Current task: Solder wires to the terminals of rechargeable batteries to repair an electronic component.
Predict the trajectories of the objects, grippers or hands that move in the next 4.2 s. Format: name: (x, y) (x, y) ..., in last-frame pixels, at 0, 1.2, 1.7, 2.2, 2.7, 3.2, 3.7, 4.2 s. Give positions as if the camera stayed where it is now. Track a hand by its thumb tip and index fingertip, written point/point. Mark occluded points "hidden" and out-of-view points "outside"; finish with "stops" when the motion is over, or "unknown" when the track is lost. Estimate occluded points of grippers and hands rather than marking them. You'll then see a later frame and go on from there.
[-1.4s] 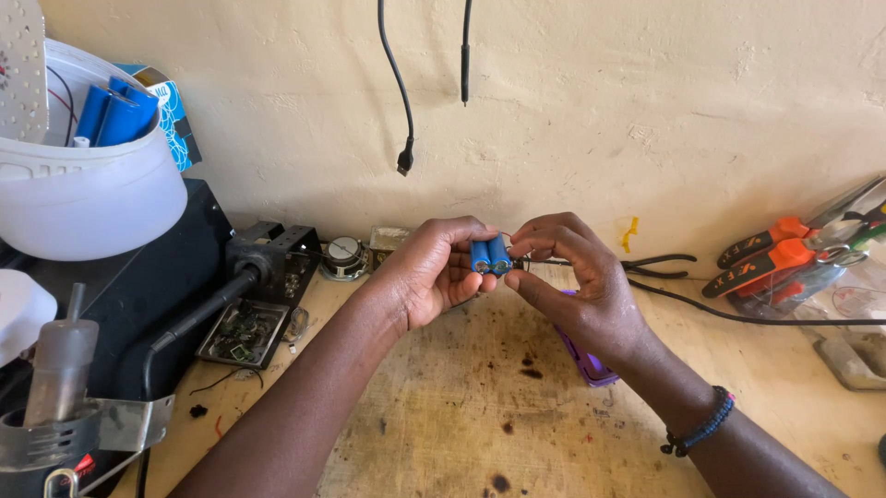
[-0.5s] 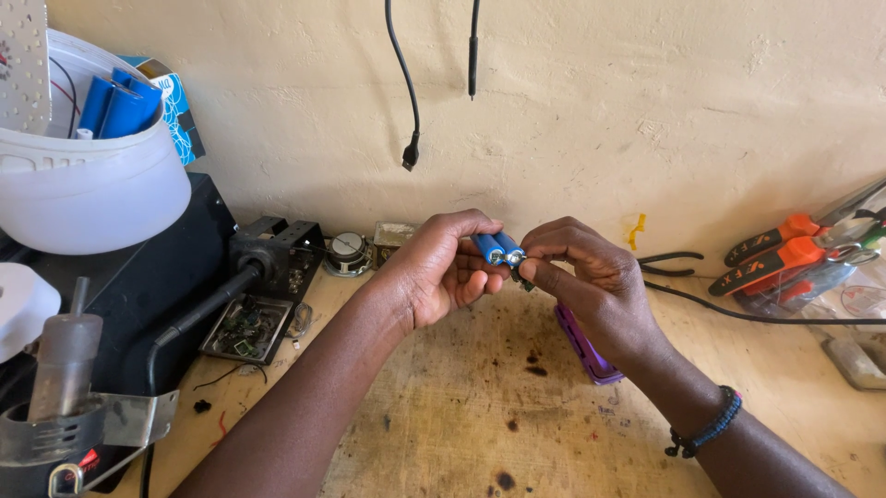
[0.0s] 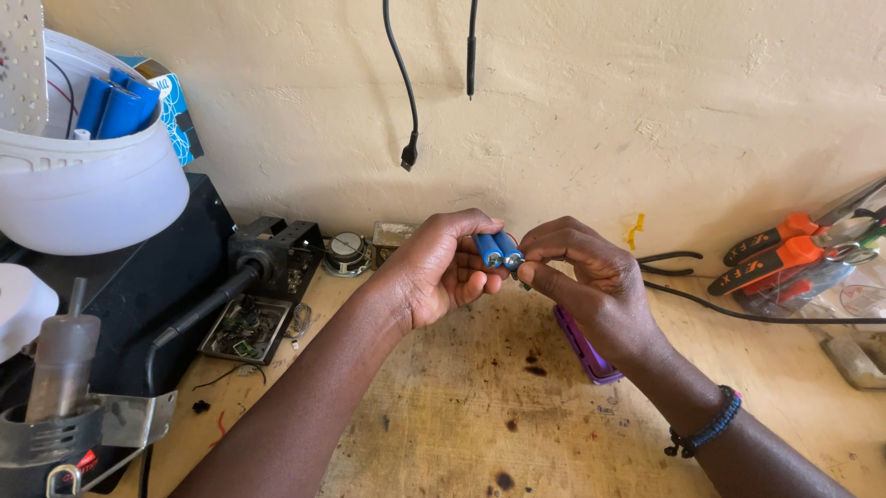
left hand: (503, 219)/(504, 251) (510, 205)/(501, 229) (501, 207)/(497, 233) (495, 205)/(499, 228) (494, 205)/(501, 223) (497, 208)/(497, 231) stops
right hand: (519, 263)/(523, 262) (512, 274)/(519, 267) (515, 265)/(520, 260) (514, 259)/(525, 255) (517, 257)/(525, 252) (518, 255)/(527, 250) stops

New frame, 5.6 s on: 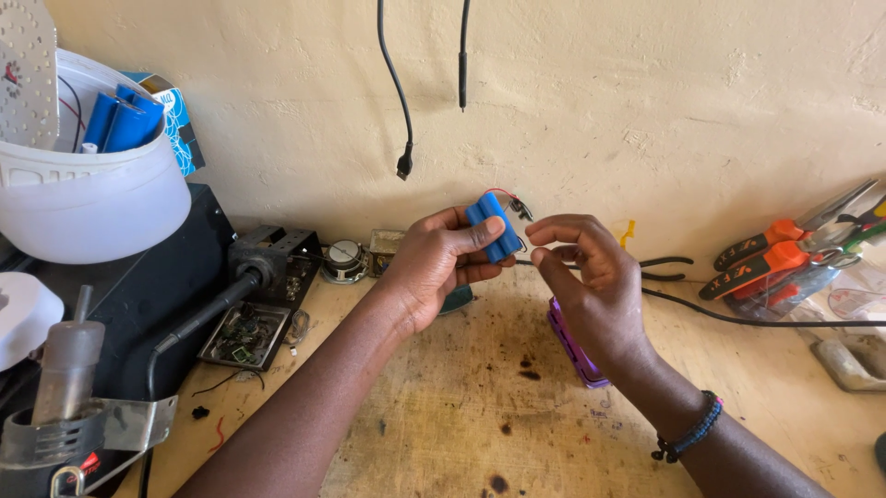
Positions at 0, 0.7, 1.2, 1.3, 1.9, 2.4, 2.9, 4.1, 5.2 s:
blue two-cell battery pack with wires and small circuit board: (493, 228) (495, 243) (487, 244) (487, 244) (494, 251) (494, 253) (497, 251) stops
left hand: (509, 215)/(501, 219) (508, 241)/(496, 226) (497, 229)/(487, 236) (498, 230)/(489, 237) (501, 233)/(494, 244) (502, 235)/(496, 246) (504, 230)/(498, 242) stops
right hand: (530, 247)/(531, 235) (527, 258)/(539, 241) (514, 260)/(518, 251) (516, 259)/(518, 251) (520, 264)/(522, 257) (518, 264)/(517, 259) (527, 257)/(528, 252) (528, 254)/(528, 253) (521, 262)/(522, 260)

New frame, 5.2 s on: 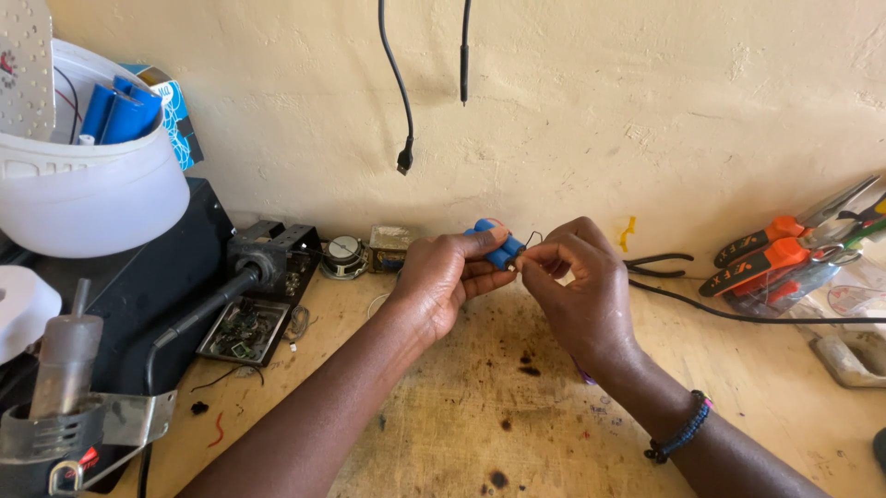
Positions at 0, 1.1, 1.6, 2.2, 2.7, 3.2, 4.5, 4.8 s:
left hand: (507, 227)/(500, 242) (511, 227)/(506, 237) (506, 226)/(503, 234) (506, 222)/(503, 233) (506, 216)/(503, 233) (509, 219)/(509, 242) (514, 254)/(517, 222) (511, 248)/(519, 220)
right hand: (522, 262)/(523, 260) (542, 245)/(543, 245) (536, 244)/(538, 242) (534, 246)/(536, 243) (530, 249)/(532, 246) (536, 247)/(538, 247) (541, 235)/(543, 236) (541, 235)/(541, 237)

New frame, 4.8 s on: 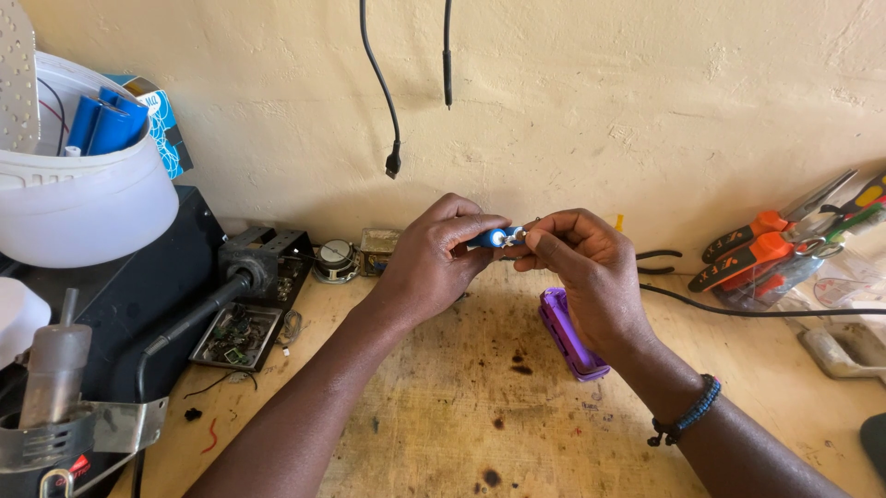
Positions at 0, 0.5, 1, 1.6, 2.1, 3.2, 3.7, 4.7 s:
blue two-cell battery pack with wires and small circuit board: (494, 238) (496, 237) (496, 241) (493, 245) (491, 246) (497, 255) stops
left hand: (501, 246)/(508, 218) (499, 243)/(509, 215) (493, 249)/(509, 220) (489, 247)/(505, 226) (485, 250)/(500, 231) (494, 266)/(505, 245) (491, 262)/(502, 248) (489, 262)/(498, 247)
right hand: (529, 233)/(530, 234) (532, 233)/(532, 235) (529, 236)/(529, 238) (523, 240)/(523, 237) (520, 243)/(524, 237) (526, 249)/(527, 247) (520, 256)/(519, 254) (519, 258)/(517, 256)

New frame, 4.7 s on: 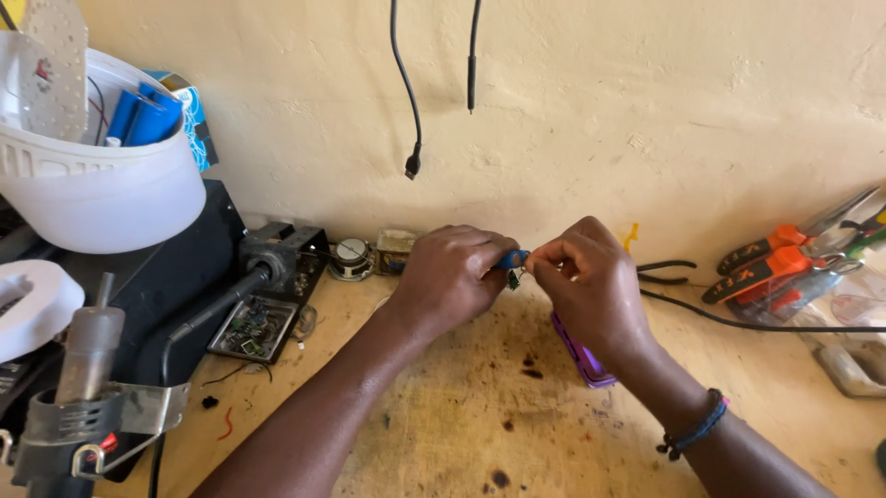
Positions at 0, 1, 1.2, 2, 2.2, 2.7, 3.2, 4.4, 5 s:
right hand: (536, 264)/(534, 262) (532, 263)/(528, 260) (544, 254)/(541, 250) (538, 255)/(535, 254) (540, 250)/(542, 249) (540, 245)/(541, 245) (529, 248)/(531, 248) (536, 249)/(536, 247) (539, 254)/(544, 252)

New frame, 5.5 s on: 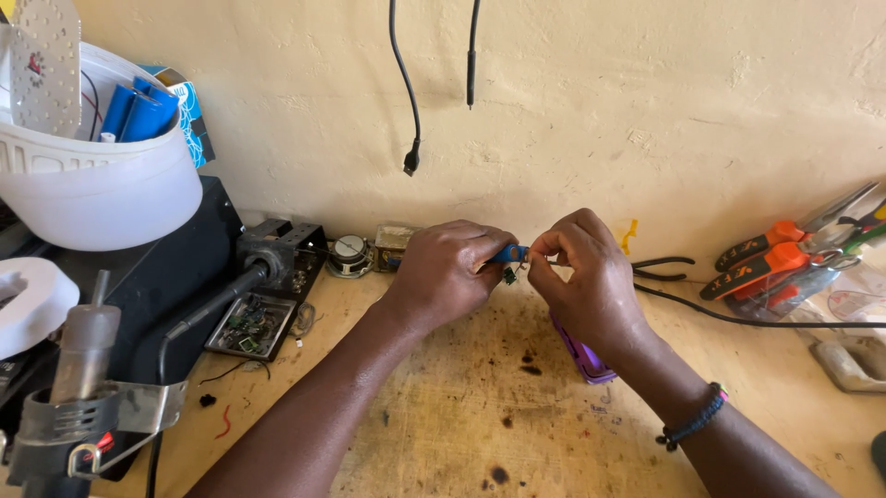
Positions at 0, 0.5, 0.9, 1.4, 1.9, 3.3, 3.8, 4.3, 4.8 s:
blue two-cell battery pack with wires and small circuit board: (508, 255) (508, 255) (506, 253) (502, 232) (505, 253) (587, 342) (587, 329) (588, 316) (534, 296)
left hand: (505, 260)/(518, 241) (503, 261)/(516, 242) (501, 259)/(512, 244) (512, 243)/(516, 213) (520, 268)/(523, 241) (577, 320)/(576, 318) (586, 316)/(592, 311) (587, 328)/(600, 304) (545, 299)/(542, 268)
right hand: (538, 253)/(538, 258) (534, 256)/(536, 257) (523, 264)/(521, 267) (542, 256)/(539, 248) (522, 268)/(529, 239) (488, 261)/(491, 261) (483, 257)/(485, 258) (546, 231)/(541, 214) (569, 254)/(576, 241)

